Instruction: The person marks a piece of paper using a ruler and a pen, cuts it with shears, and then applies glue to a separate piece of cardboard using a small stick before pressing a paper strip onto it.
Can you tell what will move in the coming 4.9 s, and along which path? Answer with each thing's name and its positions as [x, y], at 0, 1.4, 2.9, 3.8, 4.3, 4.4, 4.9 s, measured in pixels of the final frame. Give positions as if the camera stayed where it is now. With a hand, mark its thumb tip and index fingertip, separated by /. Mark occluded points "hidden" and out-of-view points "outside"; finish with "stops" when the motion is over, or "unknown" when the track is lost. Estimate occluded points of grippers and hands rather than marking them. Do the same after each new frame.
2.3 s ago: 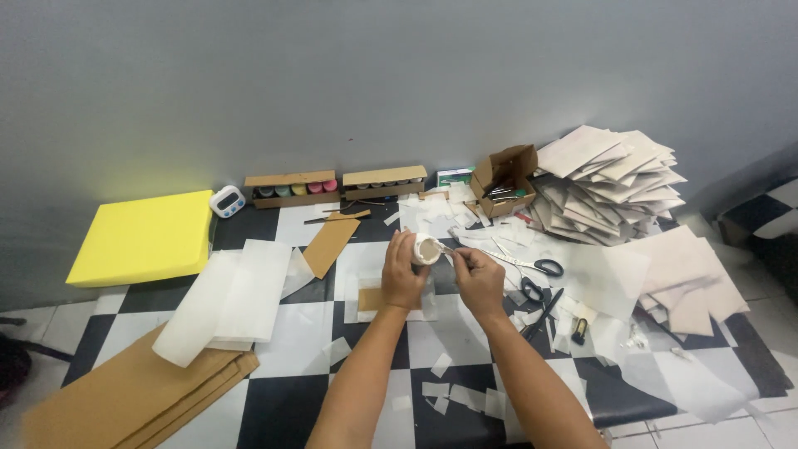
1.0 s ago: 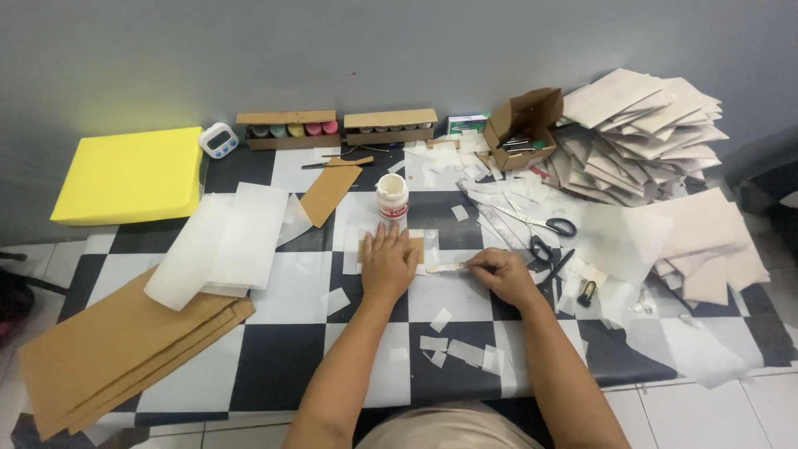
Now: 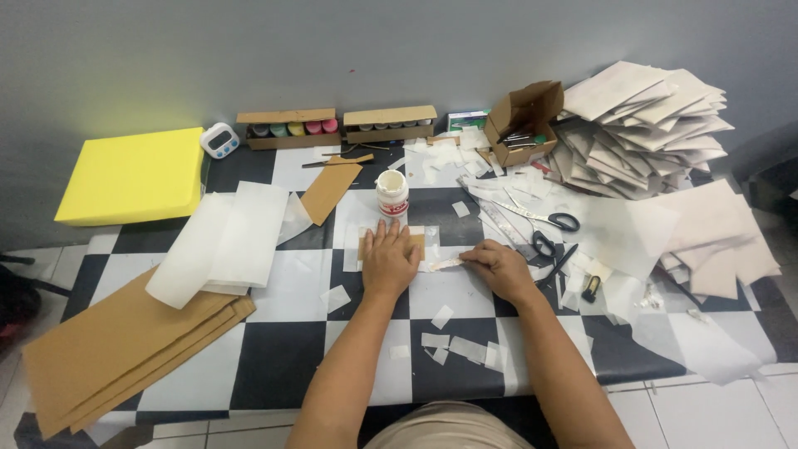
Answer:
small flat glue stick: [444, 264] [449, 247] [446, 238] [452, 225] [441, 235] [441, 235] [444, 248]
right hand: [470, 262]/[462, 257] [469, 250]/[465, 246] [468, 247]/[462, 241] [474, 237]/[468, 232] [461, 246]/[455, 239] [462, 247]/[455, 240] [467, 255]/[460, 248]

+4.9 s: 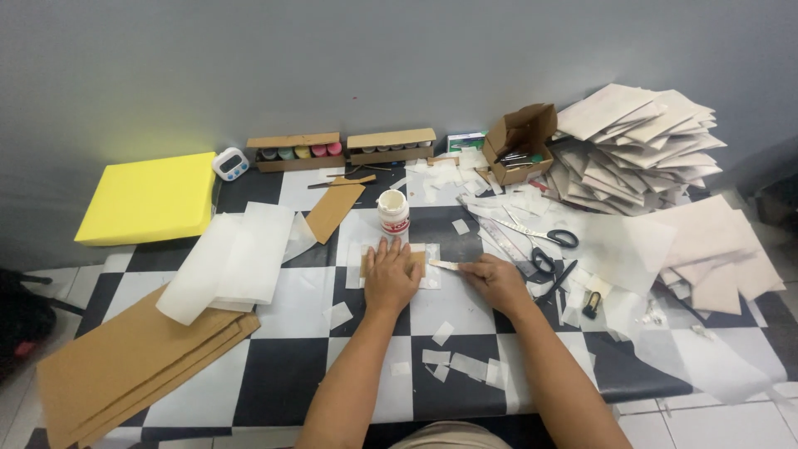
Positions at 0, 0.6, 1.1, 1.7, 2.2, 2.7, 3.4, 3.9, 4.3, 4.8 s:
small flat glue stick: [445, 266] [447, 283] [454, 266] [452, 269] [446, 264] [452, 265] [449, 268] [452, 273] [474, 238] [458, 261]
small cardboard rectangle on white paper backing: [393, 266] [393, 265] [393, 266] [393, 265] [393, 265] [394, 265] [393, 265] [396, 267] [380, 301] [392, 287]
left hand: [418, 264]/[407, 246] [417, 265]/[407, 246] [416, 265]/[408, 246] [417, 264]/[407, 246] [417, 264]/[407, 245] [417, 265]/[408, 246] [417, 265]/[409, 246] [419, 267]/[412, 248] [401, 276]/[398, 265] [416, 287]/[419, 249]
right hand: [468, 272]/[461, 266] [470, 284]/[464, 279] [477, 273]/[472, 265] [474, 272]/[468, 269] [465, 268]/[459, 265] [473, 268]/[468, 267] [468, 267]/[464, 266] [471, 267]/[466, 267] [496, 248]/[487, 244] [480, 261]/[475, 256]

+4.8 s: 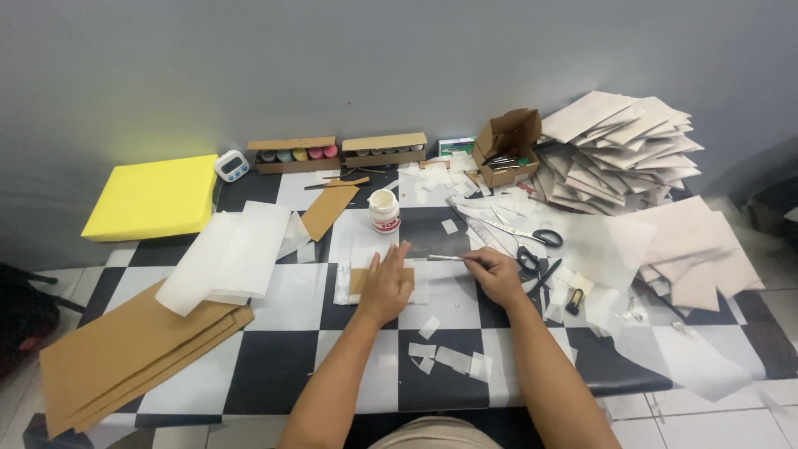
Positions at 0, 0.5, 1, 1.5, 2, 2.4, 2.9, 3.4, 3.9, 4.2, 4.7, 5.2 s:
white glue jar with red label: [384, 212] [384, 212] [384, 212] [384, 212] [384, 212] [384, 212] [384, 211] [423, 231] [424, 234] [404, 222] [394, 219] [394, 219]
small flat glue stick: [445, 258] [436, 272] [433, 265] [436, 277] [433, 270] [437, 277] [450, 246] [442, 228] [443, 251] [452, 249] [438, 259] [435, 262]
left hand: [405, 282]/[408, 246] [408, 269]/[412, 253] [403, 266]/[410, 252] [403, 267]/[409, 251] [403, 267]/[410, 251] [403, 267]/[409, 250] [401, 228]/[360, 202] [420, 240]/[421, 217] [412, 242]/[423, 224] [410, 239]/[395, 207] [400, 262]/[392, 239] [405, 266]/[402, 251]
right hand: [466, 258]/[461, 254] [456, 268]/[452, 264] [456, 270]/[450, 265] [458, 277]/[450, 272] [458, 279]/[448, 272] [462, 283]/[452, 275] [470, 259]/[467, 250] [456, 231]/[455, 235] [459, 251]/[453, 251] [471, 249]/[466, 249] [460, 259]/[454, 257] [460, 268]/[453, 265]

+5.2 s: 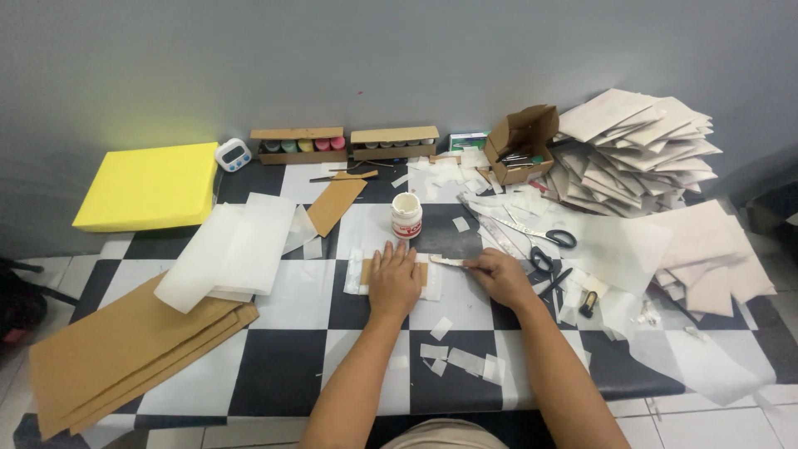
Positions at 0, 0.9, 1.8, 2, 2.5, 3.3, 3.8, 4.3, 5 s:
small flat glue stick: [448, 262] [446, 285] [450, 282] [447, 289] [447, 286] [447, 290] [446, 257] stops
right hand: [473, 269]/[466, 265] [469, 289]/[462, 282] [471, 286]/[466, 278] [468, 287]/[463, 279] [469, 286]/[463, 279] [470, 289]/[464, 280] [466, 269]/[463, 263] stops

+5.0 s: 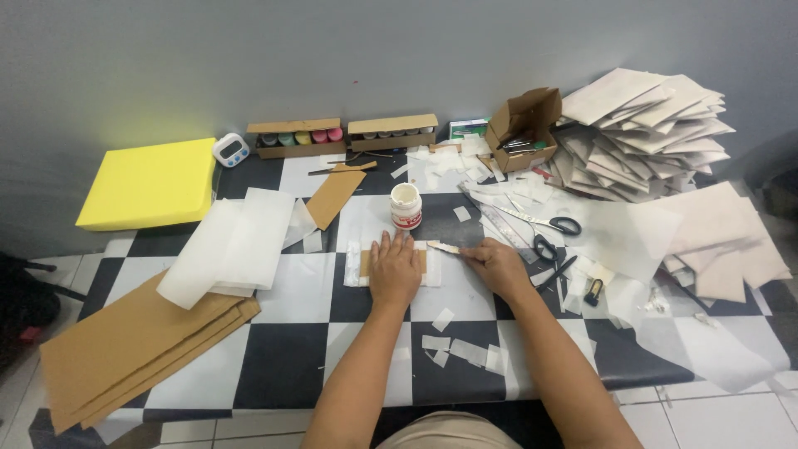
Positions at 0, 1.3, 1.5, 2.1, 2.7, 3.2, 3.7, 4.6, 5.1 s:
small flat glue stick: [445, 248] [447, 279] [447, 264] [440, 255] [437, 248] [438, 250] [435, 243] [434, 195] [407, 179]
left hand: [415, 251]/[411, 238] [415, 252]/[411, 238] [415, 252]/[411, 238] [415, 252]/[411, 239] [421, 255]/[407, 237] [423, 259]/[406, 237] stops
right hand: [468, 259]/[463, 253] [471, 287]/[466, 279] [472, 272]/[468, 263] [458, 271]/[454, 266] [449, 273]/[447, 263] [449, 272]/[449, 270] [449, 266]/[447, 262] [453, 211]/[451, 208] [452, 172]/[448, 161]

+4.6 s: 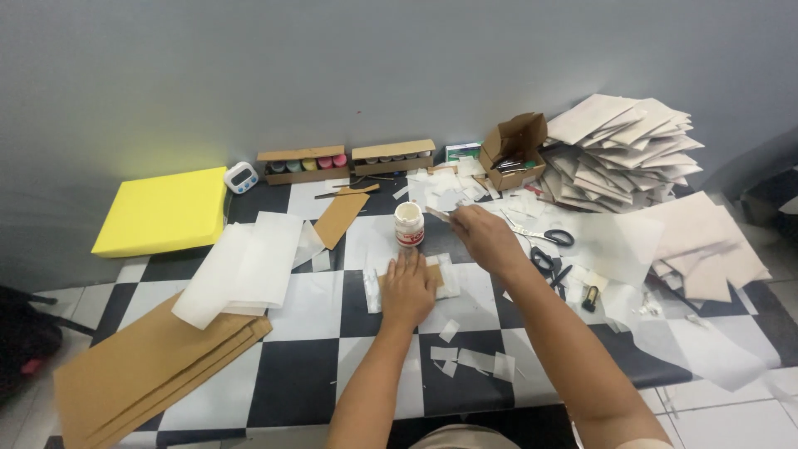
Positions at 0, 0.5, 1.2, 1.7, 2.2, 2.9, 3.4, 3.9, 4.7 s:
small flat glue stick: [438, 212] [412, 198] stops
left hand: [432, 277]/[422, 256] [430, 278]/[427, 258] [428, 278]/[426, 258] [429, 278]/[426, 259] [431, 275]/[436, 254] [448, 290]/[435, 261] [451, 296]/[434, 261] [446, 301]/[434, 262] [446, 301]/[433, 261]
right hand: [457, 225]/[455, 223] [454, 190]/[450, 180] [452, 269]/[458, 259] [441, 273]/[446, 265] [451, 287]/[448, 291] [457, 276]/[443, 272] [456, 270]/[454, 273] [455, 288]/[439, 290] [448, 289]/[435, 274]

